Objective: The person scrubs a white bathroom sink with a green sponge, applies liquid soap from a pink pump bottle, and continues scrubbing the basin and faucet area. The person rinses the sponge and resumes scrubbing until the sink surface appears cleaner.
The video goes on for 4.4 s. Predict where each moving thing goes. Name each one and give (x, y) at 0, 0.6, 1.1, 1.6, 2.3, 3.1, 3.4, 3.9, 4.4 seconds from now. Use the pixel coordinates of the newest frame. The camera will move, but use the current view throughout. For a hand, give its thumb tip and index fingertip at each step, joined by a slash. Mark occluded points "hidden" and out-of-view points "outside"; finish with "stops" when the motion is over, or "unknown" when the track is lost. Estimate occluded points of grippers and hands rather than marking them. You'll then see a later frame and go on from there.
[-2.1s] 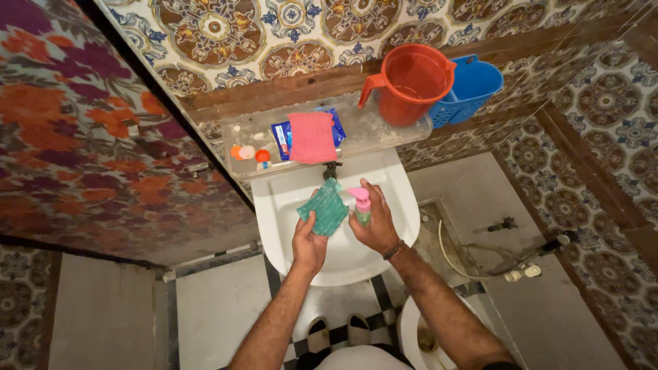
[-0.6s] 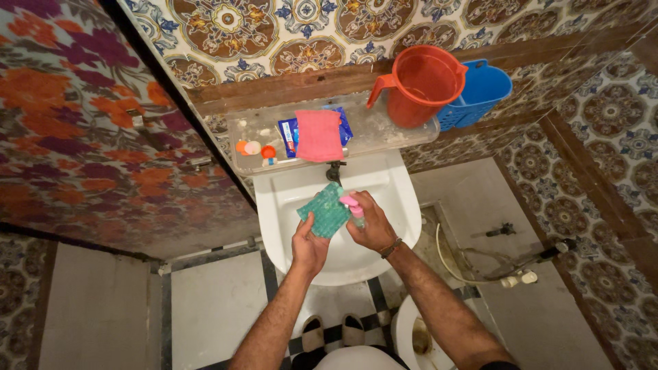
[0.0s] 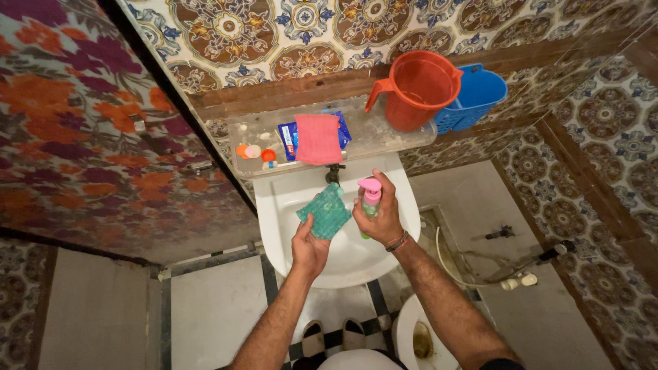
green scrub sponge: (325, 213) (320, 210) (317, 200) (319, 192) (323, 173) (323, 162) stops
soap bottle with pink pump: (370, 208) (372, 202) (379, 181) (380, 131) (376, 114) stops
left hand: (309, 214)/(319, 200) (304, 214)/(314, 194) (298, 205)/(310, 188) (299, 199)/(311, 182) (302, 180)/(314, 162) (303, 169)/(315, 151) stops
right hand: (356, 201)/(376, 171) (357, 192)/(383, 163) (363, 167)/(393, 131) (364, 110)/(399, 68) (360, 94)/(391, 54) (356, 93)/(388, 54) (355, 99)/(387, 57) (356, 101)/(392, 58) (356, 112)/(389, 74)

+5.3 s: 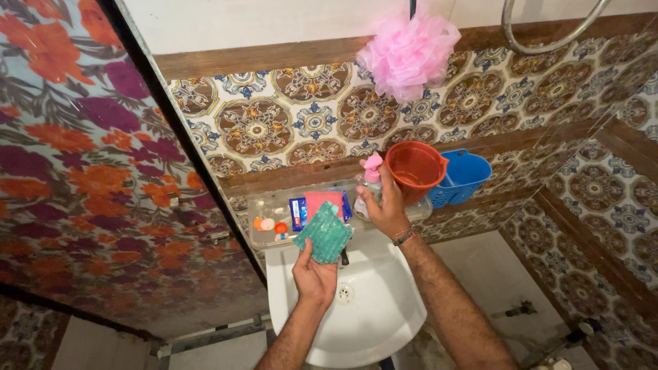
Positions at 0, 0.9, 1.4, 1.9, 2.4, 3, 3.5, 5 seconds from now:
green scrub sponge: (325, 233) (330, 239) (333, 246) (331, 248) (331, 246) (336, 252) (353, 267) (403, 260)
left hand: (306, 239)/(318, 225) (312, 245)/(321, 231) (316, 251)/(327, 236) (314, 252)/(326, 238) (314, 252)/(325, 238) (319, 256)/(328, 245) (325, 276)/(326, 262) (312, 296)/(318, 286)
right hand: (360, 188)/(373, 157) (372, 220)/(387, 195) (362, 211)/(383, 185) (367, 209)/(372, 192) (364, 210)/(374, 182) (357, 246)/(353, 236) (362, 264)/(360, 256) (409, 269)/(399, 252)

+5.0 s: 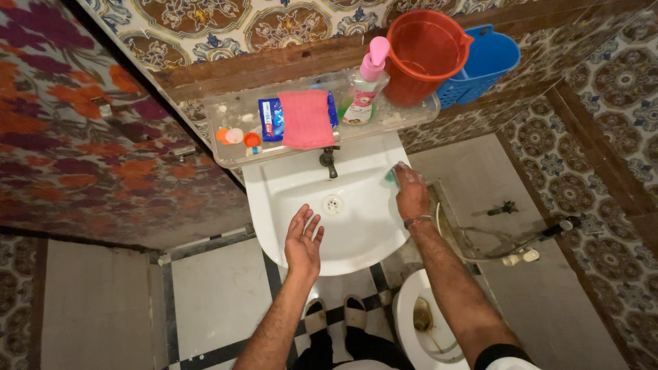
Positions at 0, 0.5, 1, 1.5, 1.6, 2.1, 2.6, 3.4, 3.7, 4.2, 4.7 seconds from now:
green scrub sponge: (400, 176) (406, 179) (403, 181) (403, 180) (404, 179) (398, 170) (395, 167) (402, 179) (400, 170) (392, 160) (383, 155)
left hand: (299, 219)/(306, 207) (299, 216)/(306, 204) (301, 214)/(309, 200) (309, 210)/(315, 194) stops
right hand: (407, 185)/(396, 167) (398, 197)/(391, 179) (398, 193)/(391, 172) (402, 195)/(396, 168) (402, 196)/(398, 169) (389, 182)/(393, 158) (390, 178)/(391, 154) (400, 191)/(397, 166) (397, 182)/(398, 157) (386, 174)/(387, 146) (379, 175)/(377, 142)

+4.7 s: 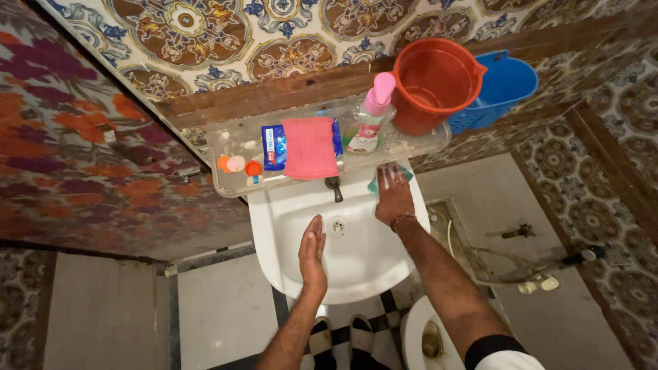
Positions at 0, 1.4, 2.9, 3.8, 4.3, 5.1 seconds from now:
green scrub sponge: (389, 179) (368, 185) (349, 189) (329, 204) (312, 206) (314, 201)
right hand: (385, 199)/(383, 165) (361, 215)/(367, 173) (341, 220)/(345, 175) (325, 239)/(331, 197) (314, 231)/(312, 192) (316, 226)/(312, 187)

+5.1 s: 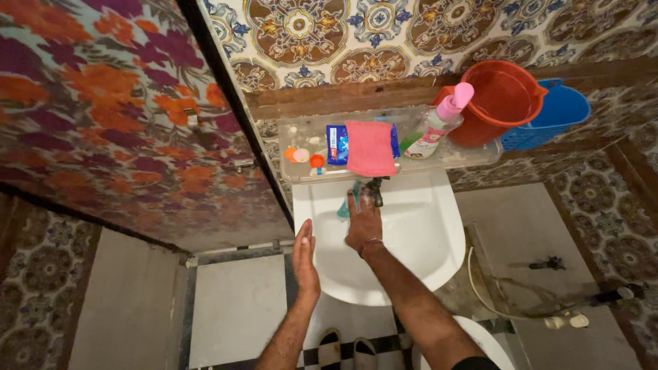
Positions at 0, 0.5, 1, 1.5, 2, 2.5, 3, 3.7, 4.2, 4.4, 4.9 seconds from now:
green scrub sponge: (354, 202) (349, 202) (340, 201) (317, 197) (315, 192) (306, 202) (309, 216) (311, 237) (313, 252) (314, 255) (319, 268)
left hand: (303, 239)/(306, 222) (306, 244)/(307, 227) (287, 240)/(292, 224) (272, 247)/(277, 231) (268, 249)/(275, 232) (274, 254)/(279, 238) (273, 259)/(278, 242) (275, 262)/(281, 245) (273, 268)/(278, 249) (276, 268)/(280, 249) (282, 269)/(287, 250)
right hand: (353, 228)/(353, 189) (345, 232)/(349, 188) (330, 220)/(340, 184) (301, 209)/(314, 184) (295, 199)/(308, 177) (290, 221)/(293, 196) (294, 239)/(299, 211) (300, 263)/(304, 232) (303, 274)/(311, 243) (304, 277)/(314, 245) (311, 284)/(323, 256)

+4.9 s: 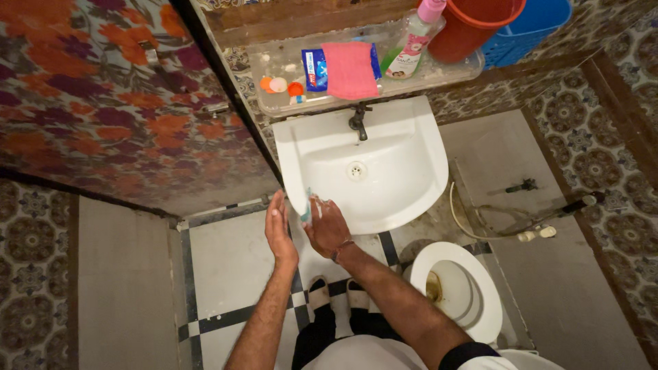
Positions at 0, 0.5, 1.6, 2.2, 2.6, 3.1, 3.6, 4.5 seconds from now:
green scrub sponge: (311, 209) (323, 216) (342, 217) (349, 219) (359, 217) (380, 215) (399, 207) (427, 189)
left hand: (274, 211)/(277, 194) (279, 212)/(282, 195) (288, 214)/(290, 197) (302, 211)/(303, 194) (304, 211)/(307, 193) (312, 212)/(314, 194) (319, 214)/(321, 195) (331, 218)/(330, 200)
right hand: (305, 224)/(314, 197) (318, 234)/(325, 206) (343, 233)/(342, 212) (335, 238)/(345, 215) (348, 234)/(354, 215) (373, 233)/(375, 215) (392, 226)/(393, 209) (417, 206)/(416, 190)

